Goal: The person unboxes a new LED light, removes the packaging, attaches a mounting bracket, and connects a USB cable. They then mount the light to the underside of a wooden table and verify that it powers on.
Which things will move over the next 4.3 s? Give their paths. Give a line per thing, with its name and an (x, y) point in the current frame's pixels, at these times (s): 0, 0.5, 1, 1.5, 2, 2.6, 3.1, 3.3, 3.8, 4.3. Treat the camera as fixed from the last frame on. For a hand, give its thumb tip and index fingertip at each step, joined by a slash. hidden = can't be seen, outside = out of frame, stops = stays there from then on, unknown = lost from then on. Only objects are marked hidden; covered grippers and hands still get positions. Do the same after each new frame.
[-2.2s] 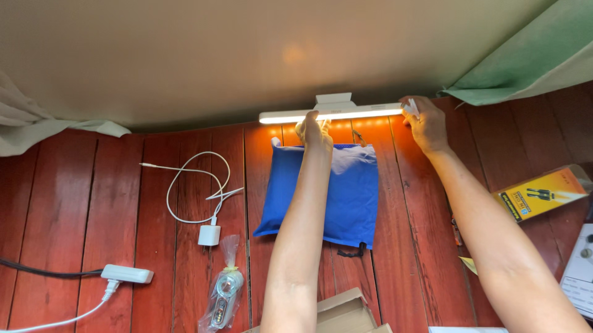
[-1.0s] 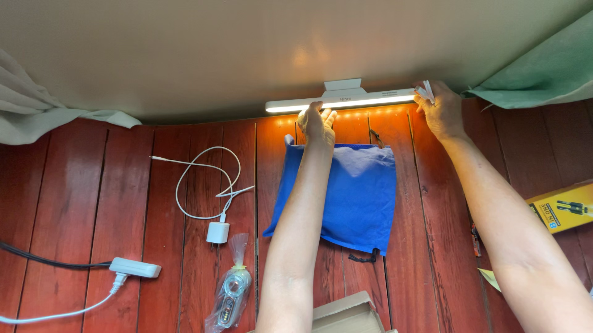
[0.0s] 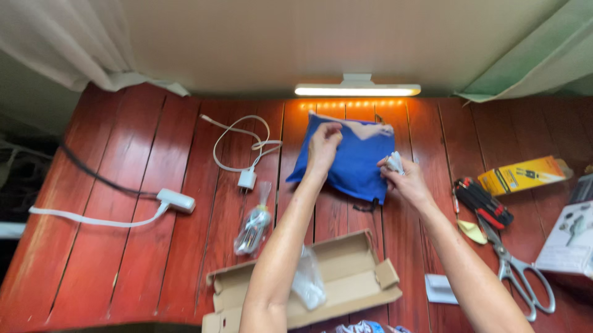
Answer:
long clear plastic sleeve: (308, 279) (302, 265) (339, 244) (348, 251) (302, 223) (373, 227) (374, 234) (355, 239) (329, 206) (303, 220)
bundled white USB cable: (394, 164) (382, 232) (399, 223) (374, 253) (313, 275) (400, 219) (427, 219) (396, 211) (362, 255) (373, 252)
long open cardboard box: (304, 282) (303, 277) (317, 262) (320, 269) stops
left hand: (339, 134)/(339, 126) (310, 276)/(306, 262) (336, 276)/(341, 272) (335, 258)/(328, 251) (258, 238)/(254, 224) (355, 271)/(352, 263) (334, 289)/(334, 276) (341, 291)/(339, 288) (338, 277)/(325, 262) (352, 270)/(344, 277)
right hand: (384, 171)/(380, 167) (376, 242)/(371, 225) (395, 233)/(397, 220) (374, 276)/(363, 238) (313, 295)/(303, 272) (381, 225)/(388, 207) (415, 212)/(422, 199) (375, 212)/(384, 194) (348, 264)/(344, 257) (360, 261)/(359, 259)

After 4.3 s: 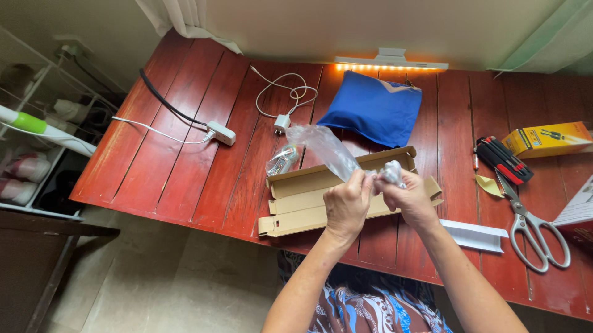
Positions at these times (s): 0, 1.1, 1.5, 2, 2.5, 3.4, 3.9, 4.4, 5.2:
white LED light bar: (391, 62) (391, 62) (391, 62) (391, 62) (391, 62) (379, 72) (378, 66) (372, 61) (363, 74)
long clear plastic sleeve: (331, 153) (345, 144) (340, 165) (386, 179) (385, 156) (387, 180) stops
bundled white USB cable: (392, 173) (406, 174) (399, 178) (438, 174) hidden hidden hidden hidden hidden
left hand: (373, 173)/(365, 181) (403, 186)/(403, 179) (410, 197)/(412, 188) (390, 186)/(384, 153) (368, 103)/(366, 104) (332, 77)/(338, 65) (333, 57)/(332, 61) (314, 44)/(317, 46) (350, 58)/(344, 69)
right hand: (379, 180)/(378, 180) (409, 182)/(400, 169) (393, 194)/(391, 181) (430, 184)/(423, 174) (434, 94)/(437, 90) (417, 80)/(415, 72) (421, 66)/(419, 64) (416, 77)/(410, 70) (391, 63)/(388, 57)

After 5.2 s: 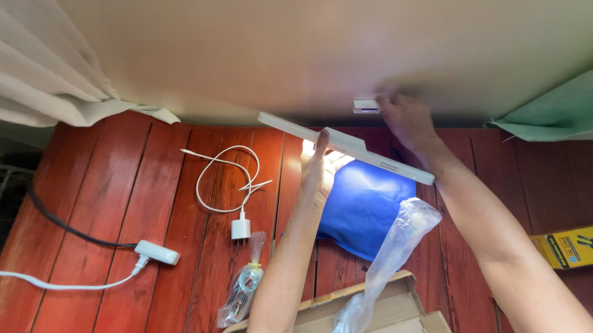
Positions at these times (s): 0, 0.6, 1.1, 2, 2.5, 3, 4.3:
white LED light bar: (345, 148) (340, 146) (331, 146) (342, 164) (406, 252) outside (534, 175)
small white mounting bracket: (366, 105) (364, 104) (363, 102) (404, 127) outside hidden outside
left hand: (323, 135)/(318, 128) (318, 129)/(319, 128) (308, 134)/(303, 126) (313, 146)/(316, 134) (383, 284)/(385, 191) outside/(434, 329) (539, 170)/(499, 173)
right hand: (383, 110)/(379, 100) (364, 116)/(348, 111) (372, 102)/(368, 118) (416, 126)/(402, 107) outside (437, 300)/(431, 282) outside

